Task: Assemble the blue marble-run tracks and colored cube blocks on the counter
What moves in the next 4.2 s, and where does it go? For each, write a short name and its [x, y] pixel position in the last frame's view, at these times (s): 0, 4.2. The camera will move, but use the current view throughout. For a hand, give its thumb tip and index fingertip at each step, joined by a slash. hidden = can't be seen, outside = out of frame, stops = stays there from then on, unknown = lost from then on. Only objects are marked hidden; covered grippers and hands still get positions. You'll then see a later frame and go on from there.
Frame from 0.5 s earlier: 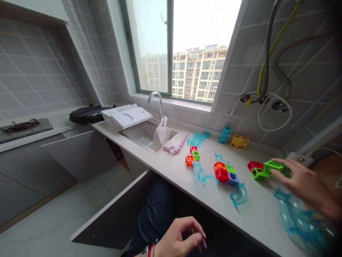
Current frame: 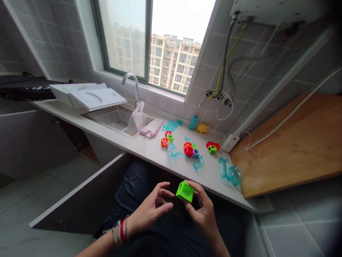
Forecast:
green cube block: [212, 149] [207, 179]
right hand: [187, 200]/[188, 185] [208, 170]/[203, 168]

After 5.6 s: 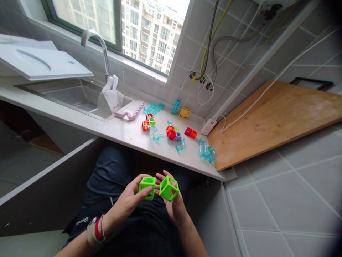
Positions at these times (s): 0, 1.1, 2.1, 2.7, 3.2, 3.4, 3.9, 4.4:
green cube block: [147, 188] [147, 193] [148, 193] [145, 192] [153, 189] [178, 169] [189, 143] [182, 150]
green cube block: [168, 188] [160, 194] [159, 199] [159, 192] [166, 191] [188, 174] [194, 149] [189, 151]
left hand: [152, 186]/[154, 180] [151, 185]/[161, 196] [157, 198]/[159, 194] [154, 202]/[152, 186] [159, 203]/[159, 185] [164, 180]/[166, 160] [177, 136]/[177, 129] [174, 133]/[174, 129]
right hand: [174, 182]/[165, 172] [163, 200]/[158, 172] [163, 200]/[152, 191] [149, 210]/[155, 180] [157, 204]/[164, 186] [182, 177]/[183, 170] [194, 145]/[192, 145] [188, 150]/[185, 151]

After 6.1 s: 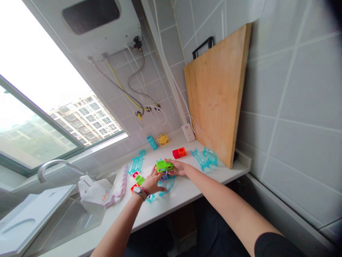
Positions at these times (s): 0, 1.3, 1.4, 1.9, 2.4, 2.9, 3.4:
green cube block: [161, 166] [178, 181] [179, 179] [198, 170] [203, 184] [194, 225] outside
green cube block: [168, 166] [186, 179] [187, 177] [195, 163] [201, 177] outside outside
green cube block: hidden [174, 174] [173, 176] [185, 170] [188, 181] outside outside
curved translucent blue track: [168, 186] [164, 190] [169, 189] [193, 188] [186, 182] stops
left hand: [166, 192]/[166, 173] [168, 192]/[161, 172] [175, 193]/[167, 172] [188, 178]/[186, 172] [176, 185]/[178, 171] outside outside
right hand: [165, 159]/[165, 165] [186, 169]/[179, 172] [188, 170]/[181, 174] [200, 160]/[191, 167] [204, 172]/[193, 178] [195, 242]/outside outside

